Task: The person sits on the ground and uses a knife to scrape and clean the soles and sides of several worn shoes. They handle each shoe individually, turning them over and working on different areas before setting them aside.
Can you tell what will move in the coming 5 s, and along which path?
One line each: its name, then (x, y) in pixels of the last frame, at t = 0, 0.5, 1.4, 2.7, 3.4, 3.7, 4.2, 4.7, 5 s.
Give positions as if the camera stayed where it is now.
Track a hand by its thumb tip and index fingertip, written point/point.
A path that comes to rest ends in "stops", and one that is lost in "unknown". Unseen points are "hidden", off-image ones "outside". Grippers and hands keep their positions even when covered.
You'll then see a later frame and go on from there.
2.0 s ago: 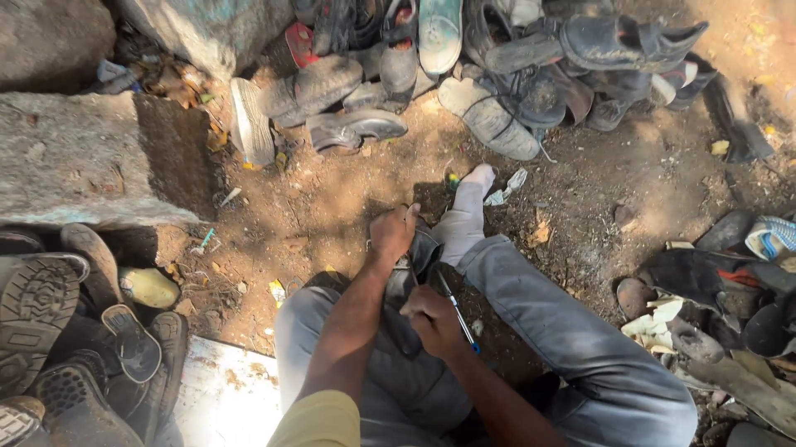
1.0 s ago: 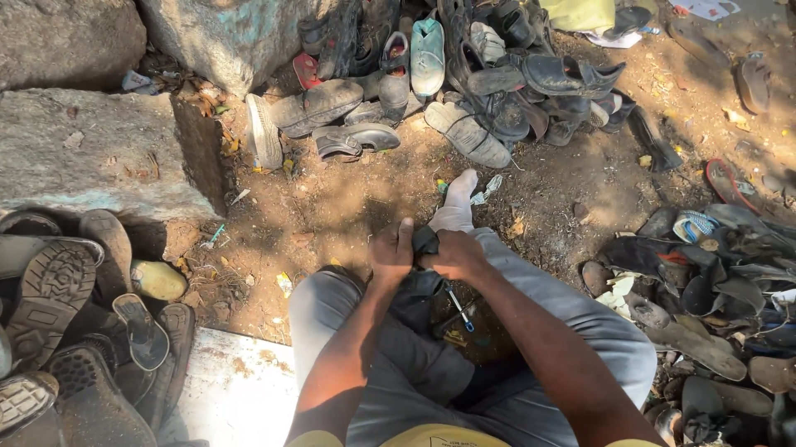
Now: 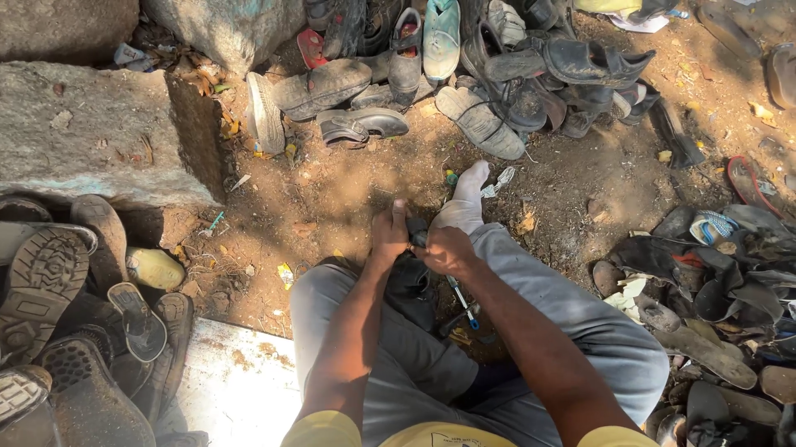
black leather dress shoe: (410, 267) (417, 243) (370, 209) (373, 201) (375, 198) (373, 193) (366, 200) (383, 240) (399, 227)
knife: hidden hidden (472, 268) (441, 259) (431, 264) (430, 254) (427, 285) hidden hidden
left hand: (400, 197)/(407, 211) (430, 219)/(408, 215) (422, 229)/(437, 210) (422, 246)/(419, 229) (423, 240)/(421, 227) (421, 239)/(420, 226) (420, 241)/(418, 227) (445, 262)/(430, 235) (399, 240)/(382, 219)
right hand: (418, 249)/(431, 245) (424, 233)/(427, 227) (462, 292)/(474, 291) (447, 277)/(451, 260) (429, 283)/(432, 271) (425, 274)/(427, 264) (432, 308)/(435, 299) (422, 226)/(418, 240) (405, 229)/(420, 219)

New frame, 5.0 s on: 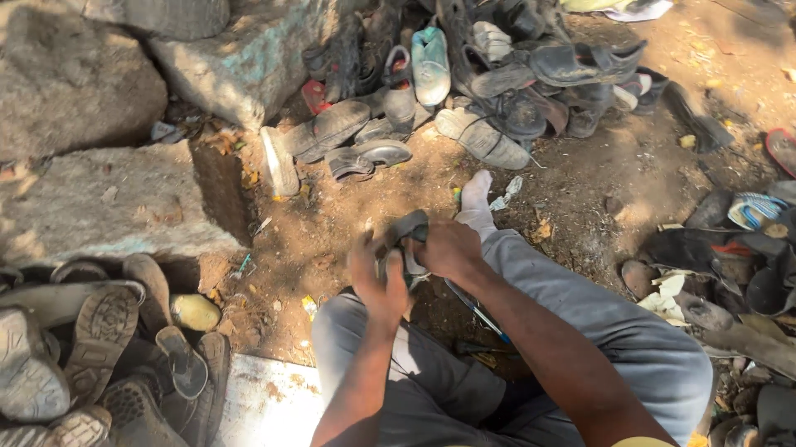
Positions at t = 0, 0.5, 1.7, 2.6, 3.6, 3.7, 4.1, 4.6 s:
black leather dress shoe: (400, 242) (386, 276) (399, 284) (400, 277) (414, 266) (414, 265) (419, 220) (412, 234)
left hand: (396, 254)/(380, 236) (355, 216)/(369, 230) (366, 200)/(369, 206) (374, 227)/(373, 229) (410, 192)/(392, 210) (415, 185)/(394, 199) (411, 207)/(407, 210) (420, 204)/(404, 211)
right hand: (409, 244)/(424, 233) (383, 269)/(392, 255) (392, 265)/(402, 254) (373, 252)/(393, 242) (408, 246)/(407, 244) (404, 240)/(406, 255) (400, 239)/(396, 224) (397, 244)/(402, 235)

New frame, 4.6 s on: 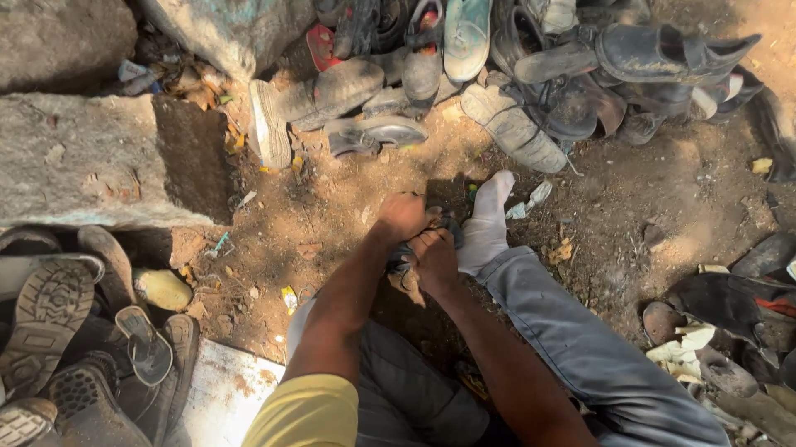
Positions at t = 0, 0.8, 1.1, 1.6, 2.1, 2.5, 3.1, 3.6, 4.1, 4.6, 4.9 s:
black leather dress shoe: (423, 242) (419, 253) (424, 246) (412, 257) (413, 274) (415, 260) (422, 256) (424, 282) (429, 231) (427, 229) (424, 247)
left hand: (438, 210)/(418, 212) (432, 219)/(415, 210) (431, 218)/(414, 216) (431, 237)/(411, 223) (379, 259)/(366, 259) (396, 232)/(388, 251) (396, 196)/(378, 216) (384, 216)/(375, 227) (409, 235)/(399, 241) (396, 205)/(385, 220) (393, 209)/(377, 220)
right hand: (405, 253)/(412, 242) (399, 262)/(404, 257) (395, 274)/(401, 267) (400, 284)/(403, 280) (371, 300)/(375, 274) (394, 282)/(395, 270) (374, 271)/(378, 266) (398, 288)/(408, 278) (402, 269)/(401, 254) (392, 263)/(400, 261) (385, 270)/(384, 267)

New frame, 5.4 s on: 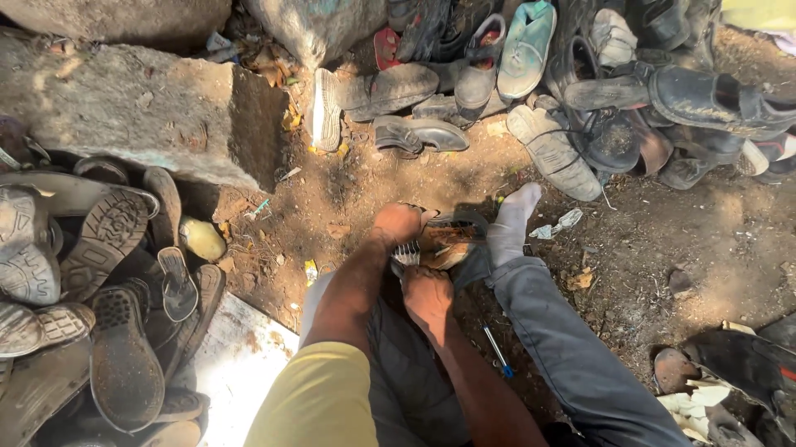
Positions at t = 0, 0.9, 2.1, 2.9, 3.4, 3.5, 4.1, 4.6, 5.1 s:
black leather dress shoe: (450, 255) (450, 253) (438, 230) (449, 241) (417, 251) (420, 248) (441, 245) (438, 235) (418, 248)
black treaded sole with orange patch: (433, 241) (438, 238) (423, 210) (425, 218) (418, 228) (422, 228) (440, 204) (453, 195) (427, 212)
left hand: (432, 210)/(411, 222) (425, 196)/(411, 218) (401, 222)/(387, 230) (401, 208)/(384, 215) (407, 230)/(411, 223) (401, 211)/(410, 225) (418, 125)/(429, 142) (457, 151)/(442, 149) (421, 143)/(405, 150)
right hand: (415, 278)/(416, 278) (403, 272)/(405, 274) (395, 267)/(399, 242) (392, 258)/(396, 256) (403, 272)/(422, 255) (407, 264)/(427, 244) (431, 213)/(451, 200) (434, 208)/(448, 206) (399, 236)/(413, 236)

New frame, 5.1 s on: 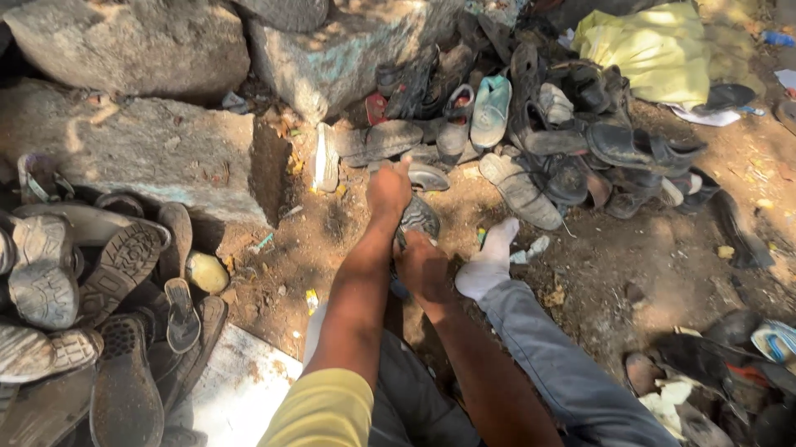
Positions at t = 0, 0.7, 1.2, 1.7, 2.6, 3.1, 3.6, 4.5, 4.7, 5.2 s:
black leather dress shoe: (413, 255) (410, 256) (423, 246) (423, 253) (392, 250) (378, 303) (509, 359) outside outside hidden
black treaded sole with orange patch: (418, 223) (413, 229) (421, 213) (421, 212) (381, 226) (366, 248) (351, 190) (373, 272) (373, 310) (425, 329)
left hand: (412, 163)/(396, 172) (394, 165)/(377, 170) (413, 157)/(394, 164) (427, 181)/(404, 188) (354, 185)/(356, 201) (358, 188)/(349, 195) (337, 144)/(330, 159) (311, 248)/(320, 245) (322, 299)/(327, 286) (344, 266)/(377, 271)
right hand: (396, 244)/(409, 243) (401, 271)/(414, 270) (449, 231)/(455, 206) (419, 236)/(422, 233) (381, 251)/(385, 256) (412, 308)/(436, 308) (463, 345)/(483, 346) outside outside (510, 372)/(544, 359)

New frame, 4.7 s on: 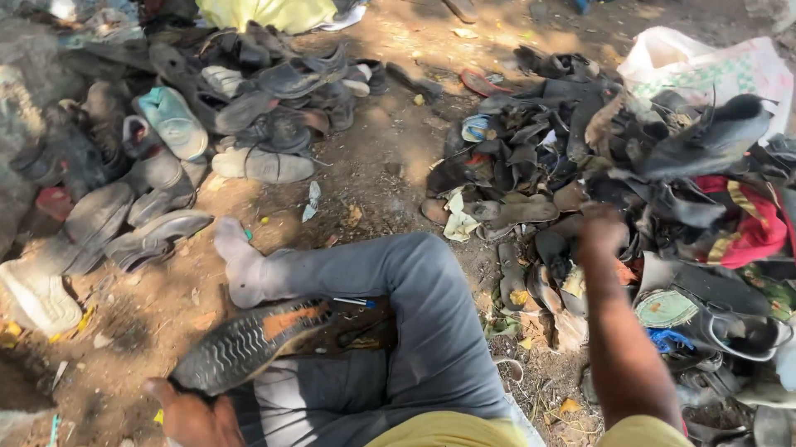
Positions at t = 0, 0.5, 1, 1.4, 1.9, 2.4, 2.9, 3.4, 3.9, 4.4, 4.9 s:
black treaded sole with orange patch: (251, 344) (300, 313) (216, 383) outside outside outside hidden hidden hidden hidden hidden
knife: hidden hidden hidden hidden hidden hidden (335, 273) (335, 273) (335, 273) (343, 261) (351, 250)
worn sneaker with beige sole: (262, 165) (262, 165) (262, 165) (262, 165) (262, 165) (262, 165) (262, 165) (267, 168) (267, 187) stops
dusty black lace-up shoe: (279, 133) (279, 133) (279, 133) (279, 133) (279, 133) (279, 133) (279, 133) (297, 150) (263, 232) (269, 253) (213, 270)
gray sole with red patch: (243, 113) (243, 113) (243, 113) (243, 113) (243, 113) (243, 113) (243, 113) (274, 106) (361, 193) stops
dusty black strap shoe: (298, 75) (298, 75) (298, 75) (298, 75) (298, 75) (298, 75) (298, 75) (320, 70) (346, 105) (359, 117) (359, 117)
left hand: (194, 382)/(192, 369) (188, 338)/(225, 314) outside outside (257, 290)/(245, 285) (284, 288)/(279, 284) (273, 255)/(272, 255) (272, 260)/(272, 264) (254, 272)/(231, 259) (251, 272)/(251, 270) (232, 291)/(221, 303)
right hand: (592, 207)/(593, 207) (381, 280)/(393, 252) (325, 298)/(323, 279) (334, 310)/(333, 293) (343, 368)/(330, 348) (357, 324)/(348, 306) (334, 138)/(337, 137) (310, 156)/(325, 154) (300, 219)/(314, 202) (373, 293)/(369, 278) (362, 269)/(370, 259)

